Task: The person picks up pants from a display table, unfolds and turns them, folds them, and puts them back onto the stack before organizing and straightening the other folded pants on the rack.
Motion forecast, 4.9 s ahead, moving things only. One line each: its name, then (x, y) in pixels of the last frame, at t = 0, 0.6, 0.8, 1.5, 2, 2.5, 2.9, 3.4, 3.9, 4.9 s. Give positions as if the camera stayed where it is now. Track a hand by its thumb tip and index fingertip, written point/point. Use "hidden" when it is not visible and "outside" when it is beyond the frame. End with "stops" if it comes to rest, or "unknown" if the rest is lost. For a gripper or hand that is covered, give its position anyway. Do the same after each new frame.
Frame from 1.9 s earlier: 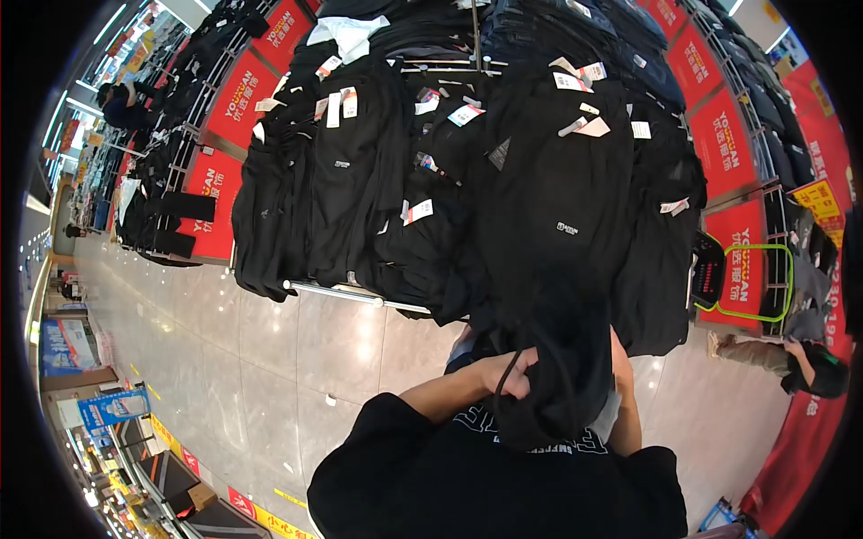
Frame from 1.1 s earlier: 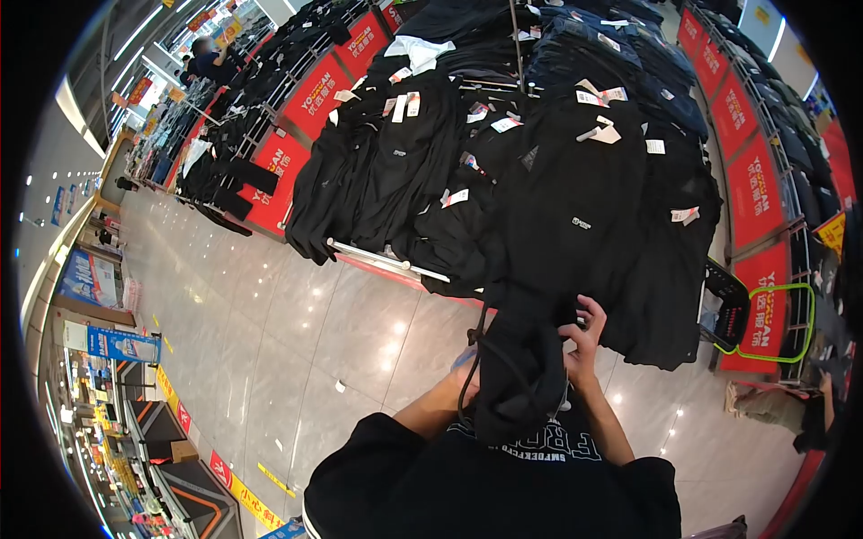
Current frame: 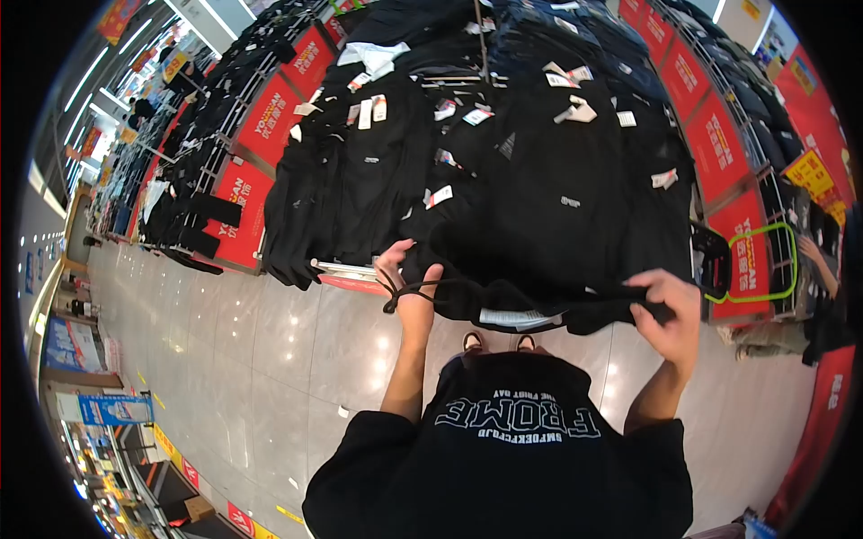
black drawstring pants with white logo: (526, 290) (559, 289) (564, 259) (500, 253) (515, 257) (545, 256) (574, 318) (548, 318) (545, 329) (560, 187)
left hand: (437, 259)/(406, 245) (503, 298)/(509, 266) (471, 235)/(460, 210) (477, 216)/(469, 173) (429, 248)/(399, 244) (446, 265)/(420, 214) (460, 326)/(440, 312) (557, 331)/(528, 188) (547, 306)/(535, 204) (540, 107)/(531, 102)
right hand: (636, 309)/(655, 305) (630, 264)/(629, 231) (675, 237)/(680, 206) (565, 277)/(553, 266) (607, 229)/(607, 218) (656, 248)/(658, 222) (720, 348)/(730, 343) (563, 268)/(550, 250) (562, 287)/(555, 269) (593, 112)/(614, 108)

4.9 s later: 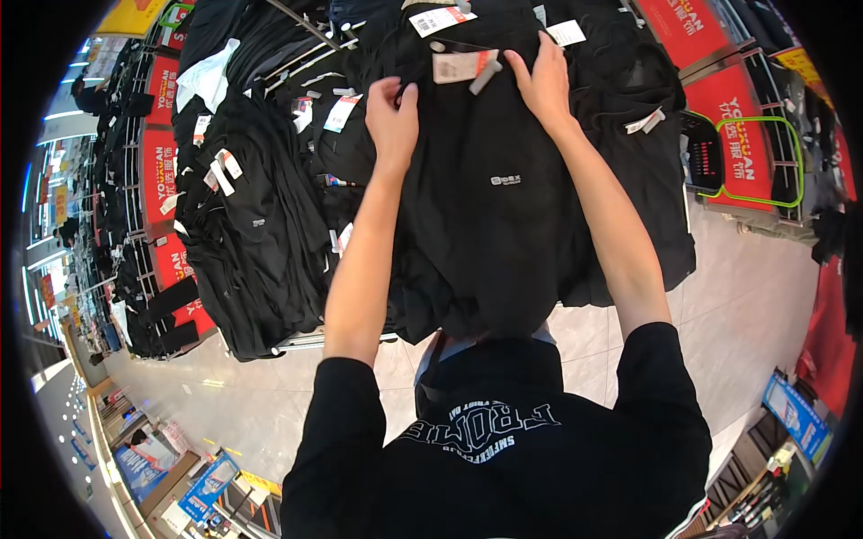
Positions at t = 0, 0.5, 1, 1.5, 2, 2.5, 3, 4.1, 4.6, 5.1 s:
black drawstring pants with white logo: (488, 189) (489, 191) (494, 208) (484, 211) (506, 203) stops
crumpled black pants with blue and red tags: (344, 151) (344, 151) (344, 151) (344, 151) (344, 151) (344, 151) (344, 151) (344, 151) (362, 275) (385, 282)
left hand: (413, 86)/(397, 79) (394, 253)/(371, 241) (380, 280)/(365, 259) (375, 318)/(371, 303) (396, 286)/(393, 276) (350, 263)/(350, 272) (365, 276)/(368, 282) (285, 168)/(280, 159) (359, 287)/(328, 271) (349, 291)/(347, 284)
right hand: (509, 51)/(544, 31) (508, 45)/(542, 28) (467, 132)/(490, 101) (461, 238)/(491, 218) (478, 81)/(492, 59) (356, 157)/(359, 132) (305, 151)/(306, 117) (355, 291)/(337, 272) (353, 265)/(338, 245) (327, 269)/(326, 224)

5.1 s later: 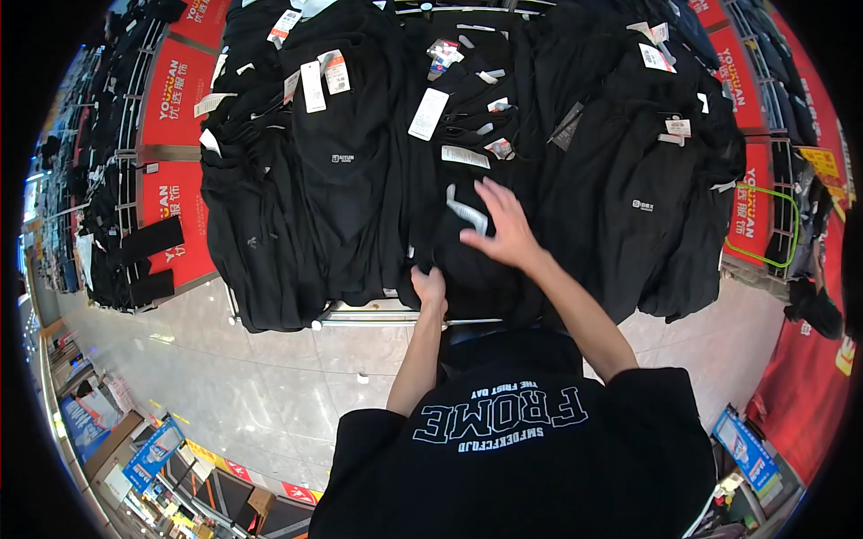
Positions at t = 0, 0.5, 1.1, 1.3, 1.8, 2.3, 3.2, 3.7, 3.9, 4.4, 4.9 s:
crumpled black pants with blue and red tags: (472, 263) (393, 334) (364, 317) (328, 331) (229, 391) (303, 343) (290, 242) stops
crumpled dark pants with white tag: (499, 296) (499, 296) (499, 296) (499, 296) (439, 355) (296, 322) (348, 256) stops
left hand: (433, 266)/(426, 257) (336, 362)/(355, 325) (327, 325)/(346, 296) (278, 353)/(292, 322) (277, 403)/(283, 369) (256, 358)/(269, 332) (253, 227)/(224, 214) (423, 158)/(409, 157) (390, 163)/(384, 156) (465, 120)/(452, 118) (476, 116)/(454, 115)
right hand: (466, 235)/(481, 185) (411, 345)/(414, 296) (385, 352)/(383, 305) (486, 291)/(520, 256) (425, 413)/(411, 383) (285, 385)/(268, 362) (412, 230)/(417, 221) (444, 113)/(473, 109) (440, 90)/(467, 86) (458, 111)/(467, 109) (440, 41)/(469, 12)

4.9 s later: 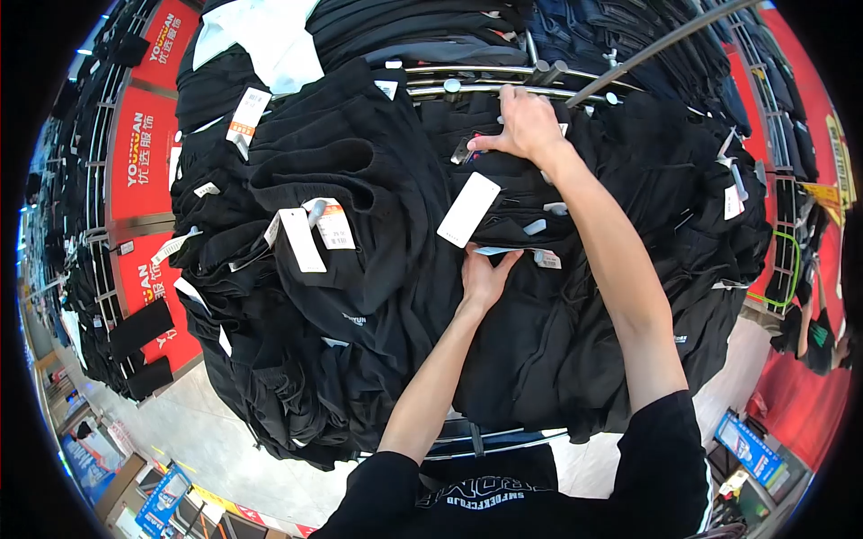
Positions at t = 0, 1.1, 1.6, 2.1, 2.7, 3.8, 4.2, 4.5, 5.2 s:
stack of folded black pants: (510, 209) (509, 228) (507, 217) (510, 237) (509, 228) (505, 253) (513, 283) (509, 263) (500, 210)
left hand: (518, 251)/(487, 240) (508, 272)/(499, 257) (505, 263)/(501, 253) (504, 276)/(495, 254) (508, 281)/(490, 258) (503, 294)/(502, 293) (507, 324)/(506, 323) (492, 327)/(490, 319) (508, 208)/(495, 216)
right hand: (474, 146)/(510, 97) (467, 217)/(506, 176) (449, 138)/(485, 116) (468, 235)/(506, 179) (454, 154)/(473, 106) (495, 242)/(522, 185) (500, 293)/(519, 241) (481, 252)/(498, 197) (561, 200)/(596, 166)

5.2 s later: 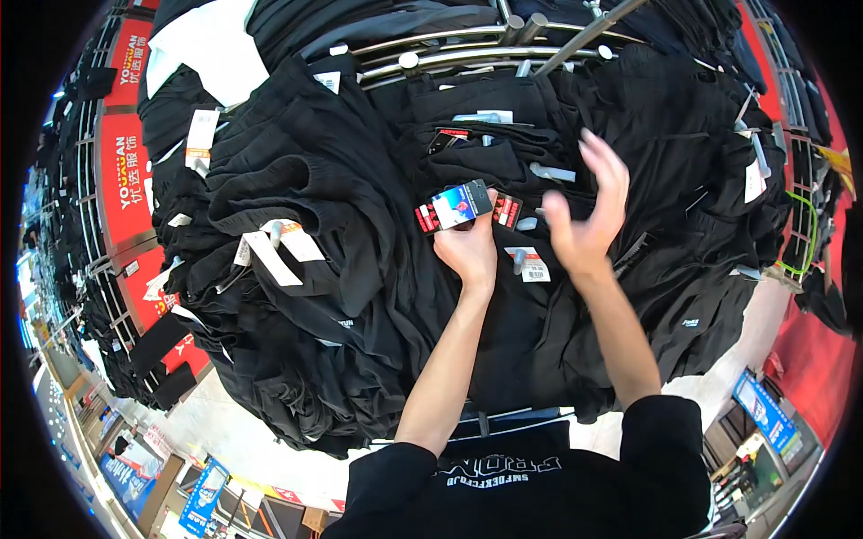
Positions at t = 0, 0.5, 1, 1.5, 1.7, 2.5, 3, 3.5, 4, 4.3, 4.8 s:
stack of folded black pants: (492, 182) (491, 209) (491, 209) (491, 209) (491, 209) (491, 209) (491, 209) (491, 209) (491, 209) (485, 203) (484, 210)
left hand: (489, 192)/(476, 201) (507, 209)/(473, 192) (481, 334)/(462, 330) (510, 378)/(502, 371) (506, 349)/(498, 339) (501, 202)/(497, 177) (488, 202)/(477, 177) (489, 189)/(475, 161) (496, 197)/(478, 167) (495, 195)/(477, 166) (466, 219)/(456, 190)
right hand: (539, 193)/(584, 146) (507, 152)/(523, 106) (575, 296)/(577, 272) (564, 354)/(568, 328) (562, 347)/(565, 328) (589, 223)/(594, 213) (576, 175)/(582, 162) (552, 152)/(559, 143) (550, 161)/(553, 147) (532, 144)/(533, 129) (549, 145)/(519, 149)

